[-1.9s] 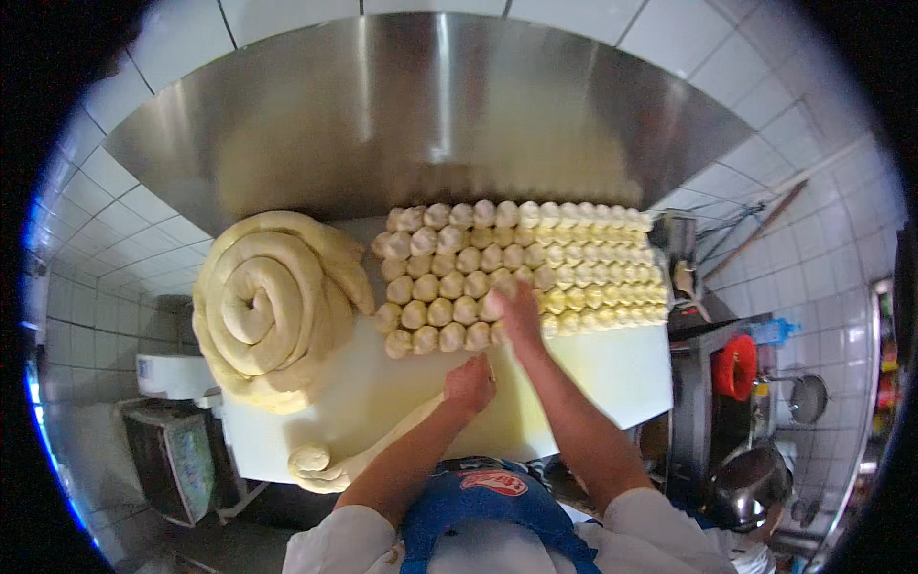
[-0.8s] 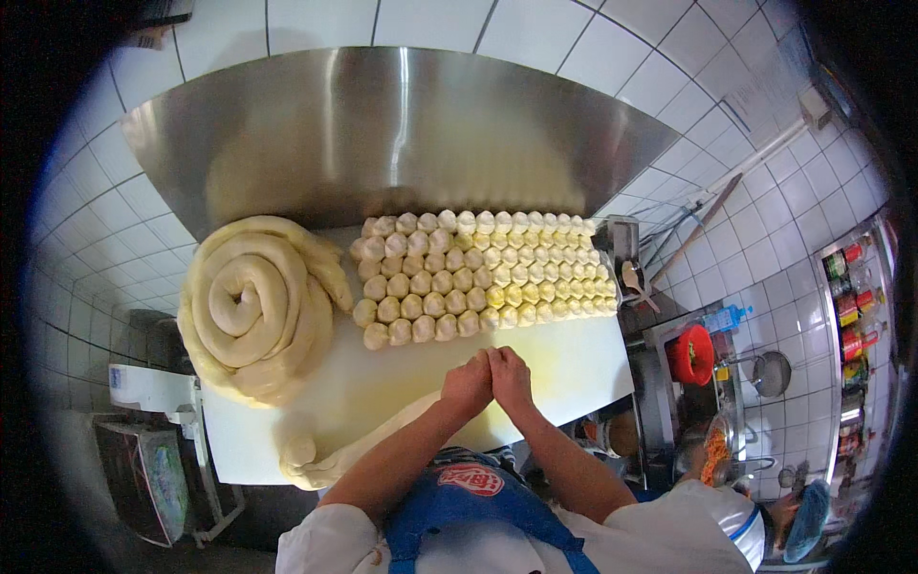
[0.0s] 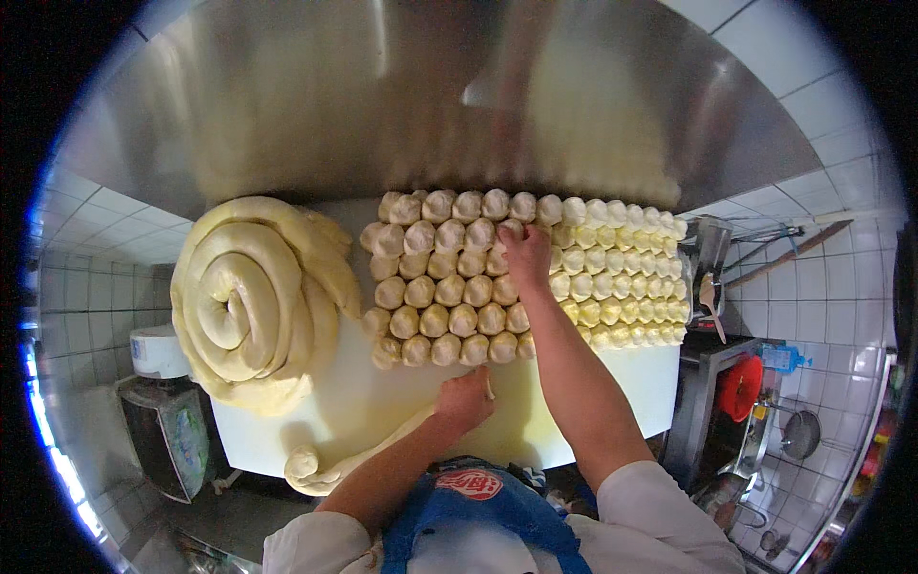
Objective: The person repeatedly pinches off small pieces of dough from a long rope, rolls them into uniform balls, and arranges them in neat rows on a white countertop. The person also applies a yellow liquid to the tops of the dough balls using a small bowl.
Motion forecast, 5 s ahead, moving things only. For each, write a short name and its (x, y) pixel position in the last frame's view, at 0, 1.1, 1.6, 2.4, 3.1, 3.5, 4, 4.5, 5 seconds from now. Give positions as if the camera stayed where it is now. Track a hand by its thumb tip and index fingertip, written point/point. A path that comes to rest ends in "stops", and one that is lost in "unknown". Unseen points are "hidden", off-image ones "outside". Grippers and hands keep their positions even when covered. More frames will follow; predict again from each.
long dough rope: (373, 453) (382, 439) (387, 458) (397, 429) (409, 417) (412, 442) (411, 420) (424, 413) (427, 439)
small dough ball: hidden (561, 291) (539, 236) (539, 236) (539, 236) (539, 236) (539, 236) hidden hidden
left hand: (493, 399)/(482, 378) (491, 390)/(484, 381) (458, 431)/(444, 400) (304, 432)/(292, 420) (351, 417)/(335, 405) (414, 449)/(406, 424) (391, 400)/(364, 367) (373, 394)/(346, 357) (345, 450)/(336, 428)
right hand: (499, 230)/(515, 236) (548, 282)/(567, 273) (525, 274)/(546, 254) (512, 441)/(513, 415) (459, 408)/(474, 383) (415, 445)/(419, 420) (439, 393)/(455, 357) (487, 384)/(524, 351) (530, 446)/(544, 421)

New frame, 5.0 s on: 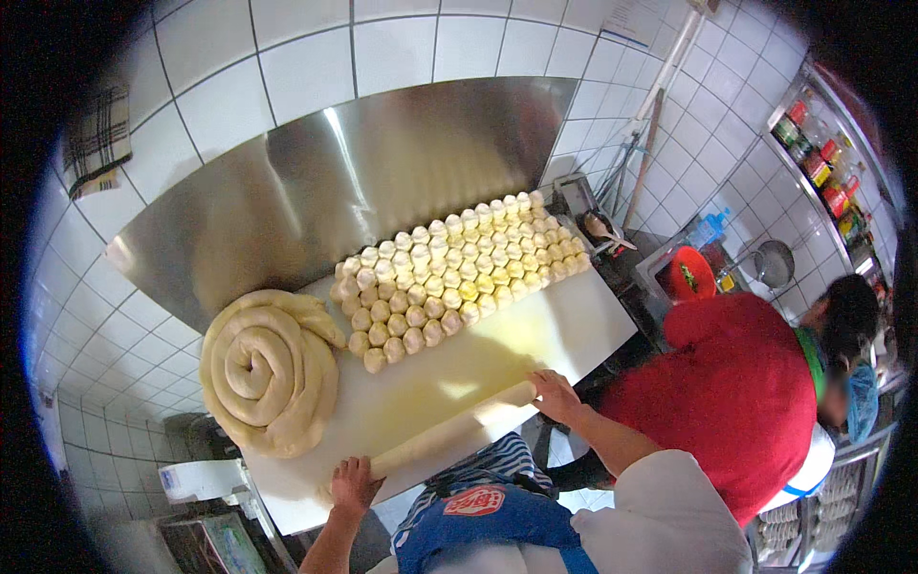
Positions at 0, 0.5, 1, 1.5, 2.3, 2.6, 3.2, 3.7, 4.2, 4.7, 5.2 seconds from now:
long dough rope: (442, 435) (392, 430) (380, 433) (377, 440) (373, 436) (379, 437) (383, 440) (384, 433) (396, 424) (393, 429) (390, 433)
small dough ball: hidden hidden hidden (447, 315) (462, 239) (462, 239) (462, 239) (462, 239) (462, 239) (462, 239) hidden
left hand: (381, 481)/(365, 461) (427, 434)/(406, 397) (463, 369)/(455, 356) (463, 365)/(455, 360) (476, 379)/(447, 350) (479, 371)/(468, 357) (473, 365)/(462, 359) (486, 373)/(459, 345) (495, 353)/(487, 350) (476, 366)/(464, 362) (485, 375)/(464, 344)
right hand: (529, 403)/(526, 376) (472, 365)/(469, 371) (455, 350)/(458, 353) (441, 313)/(444, 310) (441, 353)/(454, 360) (467, 353)/(472, 357) (478, 242)/(490, 237) (458, 355)/(461, 348) (496, 328)/(499, 337) (485, 242)/(494, 237) (460, 362)/(465, 362)

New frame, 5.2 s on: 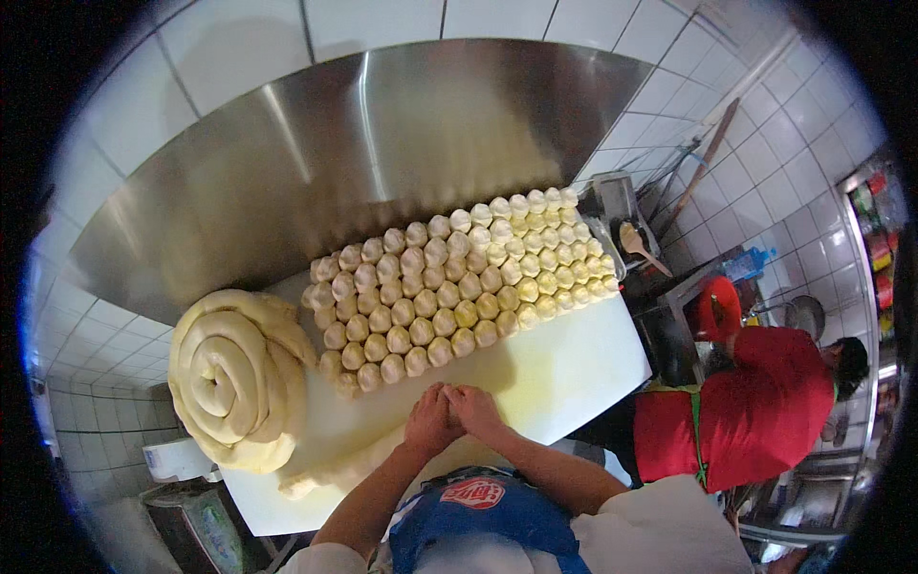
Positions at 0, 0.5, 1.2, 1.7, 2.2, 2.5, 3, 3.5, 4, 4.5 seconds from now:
long dough rope: (359, 466) (377, 449) (376, 452) (374, 454) (372, 456) (377, 453) (368, 466) (364, 456) (379, 454) (369, 465)
small dough ball: hidden (491, 384) (522, 225) (529, 223) (529, 223) hidden hidden hidden hidden hidden
small dough ball: hidden hidden hidden hidden (535, 266) (536, 220) (541, 221) hidden hidden hidden
small dough ball: hidden hidden hidden hidden hidden hidden hidden (439, 428) (554, 217) (557, 217)
left hand: (471, 415)/(452, 378) (482, 381)/(477, 375) (475, 394)/(455, 382) (474, 406)/(463, 383) (469, 397)/(460, 390) (462, 405)/(449, 396) (466, 417)/(451, 381) (466, 387)/(458, 379) (455, 406)/(443, 400) (461, 422)/(439, 389)
right hand: (445, 395)/(452, 392) (477, 375)/(484, 372) (514, 233)/(530, 227) (469, 379)/(471, 380) (517, 274)/(534, 263) (528, 225)/(546, 221) (448, 393)/(449, 393) (465, 364)/(475, 358) (547, 223)/(558, 220) (439, 404)/(441, 395)

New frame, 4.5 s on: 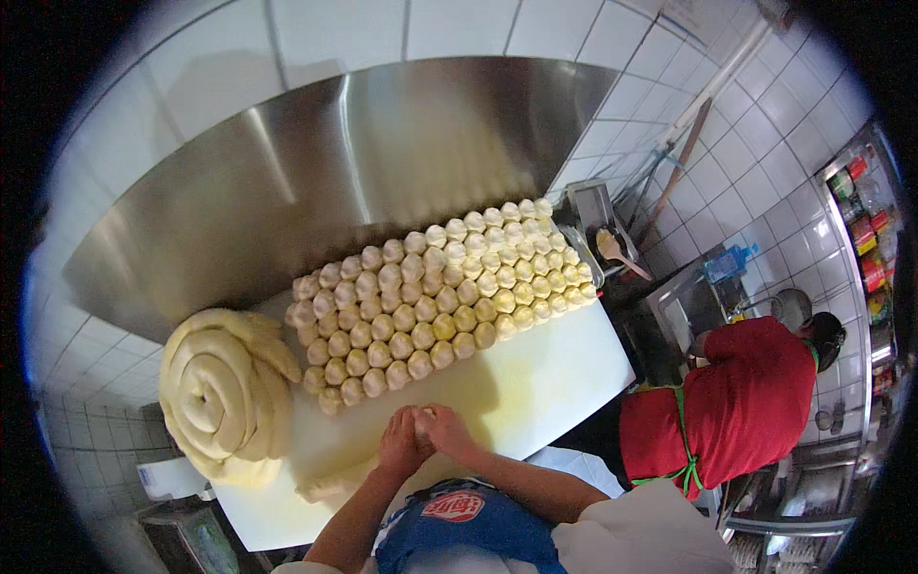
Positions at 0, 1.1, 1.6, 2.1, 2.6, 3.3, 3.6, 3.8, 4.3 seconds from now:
long dough rope: (356, 478) (365, 464) (361, 474) (376, 462) (361, 483) (361, 474) (358, 466) (360, 471) (356, 475)
small dough ball: hidden hidden hidden (415, 439) (328, 330) (317, 331) stops
small dough ball: hidden hidden hidden hidden hidden hidden (398, 441) (361, 349) (341, 320)
left hand: (444, 433)/(421, 401) (438, 422)/(425, 415) (442, 439)/(415, 396) (438, 408)/(431, 403) (426, 420)/(421, 415) (433, 436)/(423, 421) (428, 418)/(423, 411) (422, 423)/(415, 419) (429, 434)/(407, 410)
right hand: (422, 416)/(424, 407) (540, 228)/(550, 228) (423, 412)/(427, 410) (400, 430)/(410, 428) (326, 336)/(339, 325) (423, 411)/(433, 414) (390, 416)/(401, 412) (361, 352)/(377, 340) (367, 360)/(388, 342)

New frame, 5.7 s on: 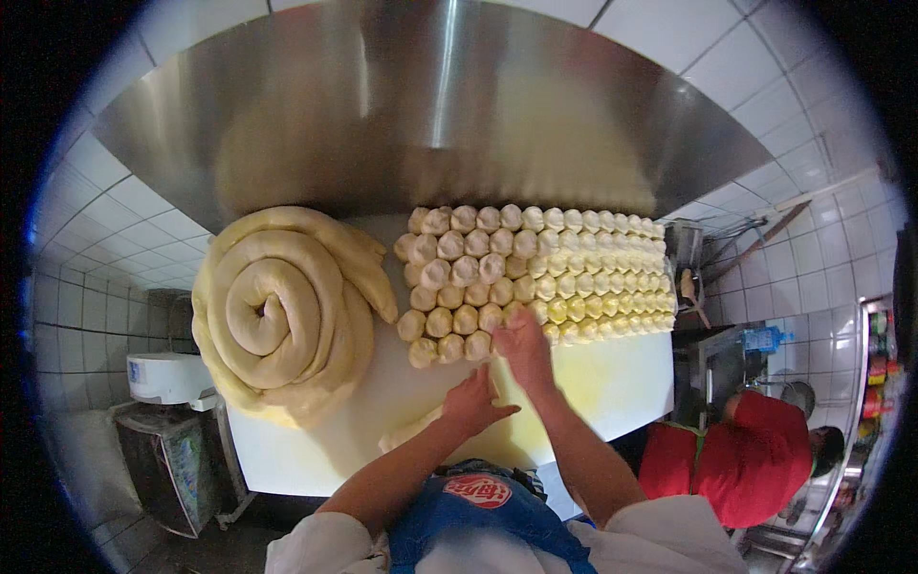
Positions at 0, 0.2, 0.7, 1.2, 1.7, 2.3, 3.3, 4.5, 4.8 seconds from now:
long dough rope: (422, 426) (420, 440) (446, 407) (446, 415) (493, 404) (488, 391) (464, 421) (487, 405) (509, 407)
small dough ball: hidden hidden (473, 426) (513, 266) stops
small dough ball: hidden hidden hidden hidden hidden (528, 358) (538, 267) stops
left hand: (501, 406)/(486, 376) (495, 421)/(484, 382) (507, 391)/(500, 383) (503, 392)/(492, 379) (501, 419)/(496, 378) (516, 385)/(506, 379) (525, 413)/(524, 392) (503, 417)/(497, 375) (527, 406)/(525, 382)
right hand: (486, 329)/(510, 315) (486, 389)/(489, 395) (497, 382)/(503, 379) (502, 268)/(516, 267) (505, 391)/(503, 387) (529, 343)/(541, 333) (531, 389)/(529, 388) (496, 386)/(500, 385) (535, 384)/(533, 383)

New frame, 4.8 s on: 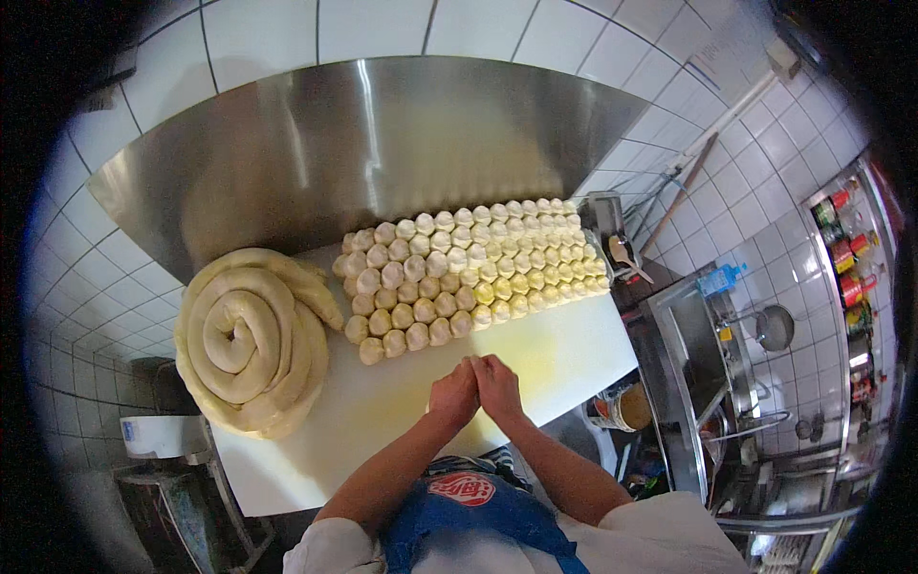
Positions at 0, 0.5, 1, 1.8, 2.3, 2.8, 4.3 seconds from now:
long dough rope: (462, 387) (460, 371) (461, 373) (478, 366) (492, 371) (499, 381) (420, 473)
small dough ball: hidden (512, 279) (494, 250) stops
small dough ball: hidden hidden hidden (481, 391) (501, 255) (509, 247) (509, 247)
left hand: (478, 384)/(471, 363) (466, 378)/(458, 374) (479, 384)/(459, 368) (511, 359)/(505, 355) (495, 374)/(485, 365) (510, 390)/(489, 352) (430, 467)/(424, 469)
right hand: (477, 359)/(479, 362) (499, 282)/(510, 272) (478, 294)/(494, 282) (497, 352)/(495, 352) (495, 257)/(503, 252) (497, 361)/(494, 366) (511, 248)/(518, 247)

